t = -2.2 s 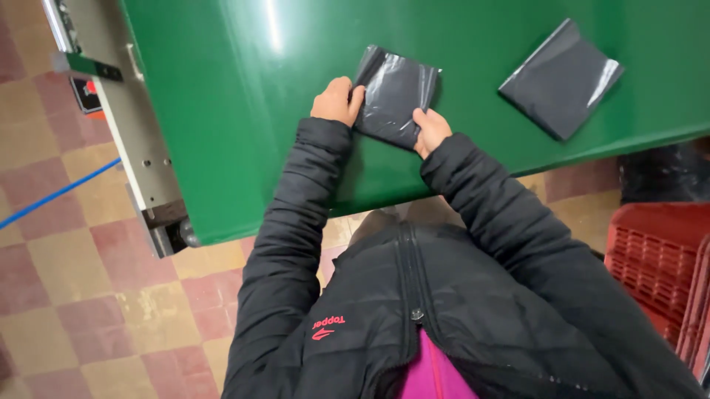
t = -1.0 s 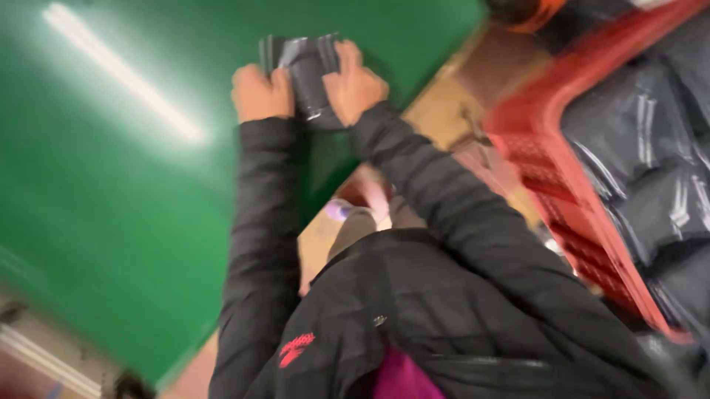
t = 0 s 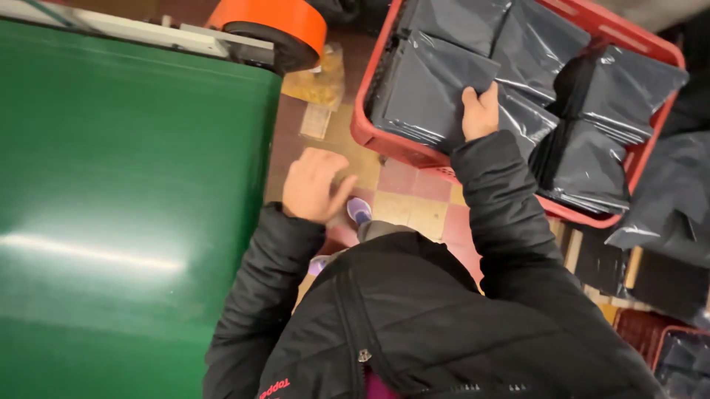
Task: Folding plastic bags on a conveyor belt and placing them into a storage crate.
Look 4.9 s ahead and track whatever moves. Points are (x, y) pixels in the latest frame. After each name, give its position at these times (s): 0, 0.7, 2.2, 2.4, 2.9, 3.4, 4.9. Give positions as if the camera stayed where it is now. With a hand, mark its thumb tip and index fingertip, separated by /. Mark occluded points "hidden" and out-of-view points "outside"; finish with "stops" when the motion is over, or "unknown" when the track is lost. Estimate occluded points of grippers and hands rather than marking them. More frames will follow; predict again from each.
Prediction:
dark gray plastic bag: (436, 91) (418, 92) (418, 92) (418, 92) hidden hidden hidden
dark gray plastic bag: hidden hidden (96, 189) (78, 202) (82, 214) (100, 202) (148, 212)
left hand: (348, 177)/(338, 162) (310, 218)/(299, 213) (209, 270)/(165, 264) (168, 286)/(156, 287) outside outside (137, 238)/(152, 237)
right hand: (470, 86)/(479, 65) (381, 101)/(384, 62) (190, 138)/(187, 111) (163, 138)/(147, 122) (35, 137)/(38, 134) (55, 152)/(23, 133) (193, 233)/(177, 237)

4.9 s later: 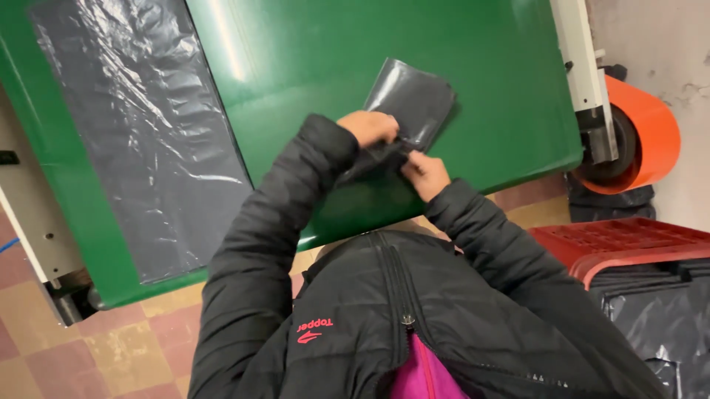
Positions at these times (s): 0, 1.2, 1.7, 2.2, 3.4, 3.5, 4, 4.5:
dark gray plastic bag: (402, 120) (410, 100) stops
dark gray plastic bag: (144, 127) (189, 173) (228, 165) (249, 122) (240, 161) (237, 159) (283, 152) (313, 157)
left hand: (392, 135)/(390, 142) (234, 250)/(214, 242) (185, 284)/(186, 272) (119, 93)/(114, 94) (180, 225)/(144, 209) (185, 226)/(169, 213) (216, 164)/(243, 184) (260, 166)/(244, 162)
right hand: (404, 171)/(393, 158) (241, 260)/(218, 222) (308, 216)/(307, 209) (223, 41)/(226, 29) (264, 180)/(245, 175) (247, 192)/(222, 184) (288, 201)/(285, 194) (315, 182)/(319, 164)

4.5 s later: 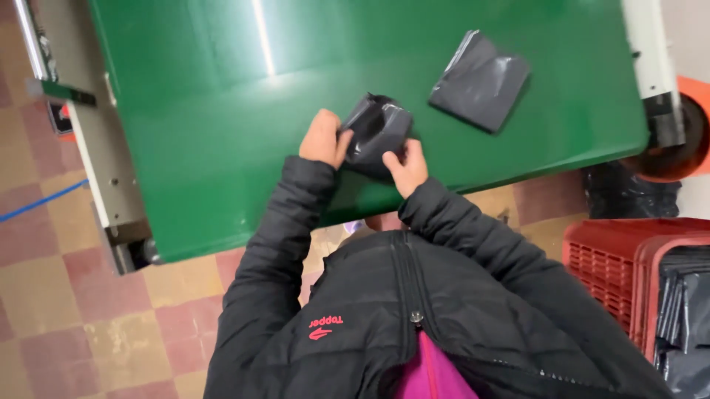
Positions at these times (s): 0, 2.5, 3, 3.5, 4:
dark gray plastic bag: hidden hidden outside outside (481, 40)
left hand: (348, 126)/(334, 120) (552, 183)/(532, 189) (349, 192)/(348, 203) (340, 210)/(325, 214) (460, 187)/(469, 137)
right hand: (388, 153)/(392, 136) outside (467, 144)/(470, 126) (534, 90)/(554, 83) (545, 120)/(586, 110)

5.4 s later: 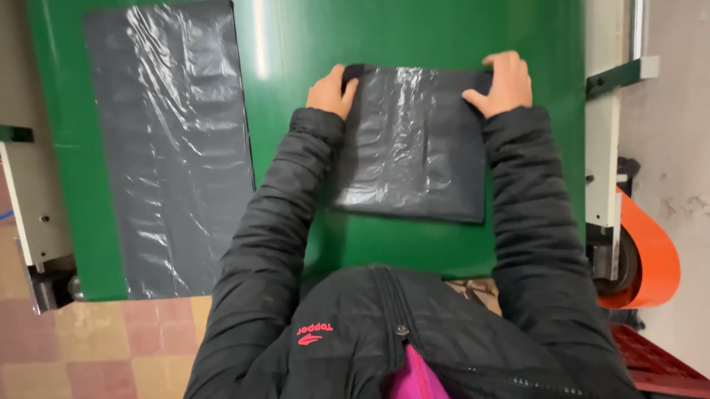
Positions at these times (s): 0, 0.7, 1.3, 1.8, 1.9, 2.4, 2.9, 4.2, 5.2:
dark gray plastic bag: (410, 144) (399, 174) (401, 195) (428, 197) (434, 197) (435, 191) stops
dark gray plastic bag: (172, 146) (172, 146) (172, 146) (172, 146) (172, 146) (193, 172) (178, 166) (231, 127) (229, 157)
left hand: (356, 79)/(344, 72) (316, 131)/(361, 134) (366, 211)/(362, 207) (403, 185)/(392, 185) (411, 185)/(395, 180) (253, 298)/(220, 263) (186, 293)/(179, 288) (115, 78)/(109, 73) (115, 159)/(134, 147)
right hand: (470, 90)/(491, 66) (462, 200)/(457, 194) (400, 234)/(389, 211) (442, 220)/(440, 204) (445, 216)/(440, 199) (311, 265)/(306, 234) (236, 272)/(220, 267) (235, 76)/(246, 55) (238, 185)/(223, 182)

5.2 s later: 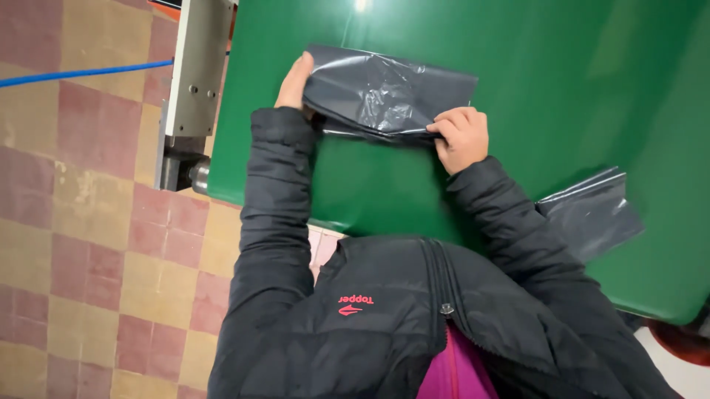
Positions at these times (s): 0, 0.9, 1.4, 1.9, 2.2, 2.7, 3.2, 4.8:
dark gray plastic bag: (591, 214) (591, 214) (591, 214) (595, 210) (576, 188) (585, 206) (589, 332) hidden
dark gray plastic bag: (388, 98) (421, 131) (431, 136) (597, 223) (585, 203) (599, 220) (615, 360) hidden
left hand: (305, 58)/(313, 51) (386, 148)/(392, 141) (417, 122)/(395, 112) (596, 199)/(577, 192) (590, 181)/(574, 174) (621, 209)/(621, 194) (674, 396)/outside (562, 332)/(586, 317)
right hand: (439, 136)/(433, 128) (421, 183)/(416, 170) (430, 166)/(442, 156) (626, 228)/(670, 236) (628, 213)/(666, 219) (633, 228)/(709, 225) (643, 383)/(670, 381) unknown

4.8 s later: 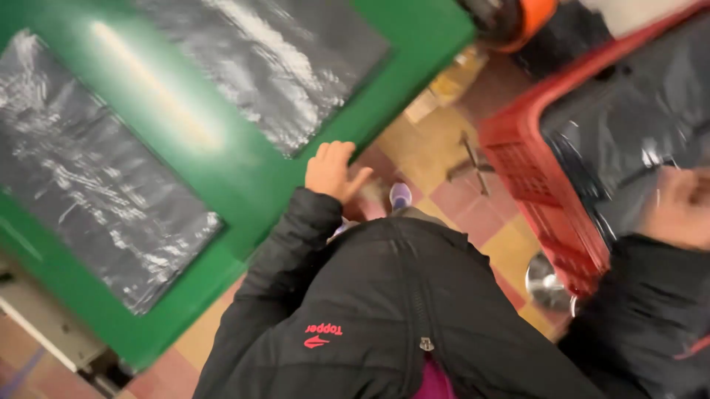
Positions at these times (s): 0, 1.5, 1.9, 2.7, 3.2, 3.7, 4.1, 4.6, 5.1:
dark gray plastic bag: (272, 55) (163, 128) (196, 79) (194, 78) (212, 117) (212, 119) (264, 90) (279, 88) (234, 128)
dark gray plastic bag: (94, 177) (94, 177) (94, 177) (94, 177) (94, 177) (94, 177) (94, 177) (94, 177) (75, 244)
left hand: (367, 171)/(352, 147) (209, 187)/(201, 174) (149, 106)/(157, 101) (231, 86)/(205, 72) (178, 152)/(199, 130) (240, 171)/(232, 172) (281, 124)/(282, 117) (236, 123)/(214, 124) (215, 275)/(183, 273)

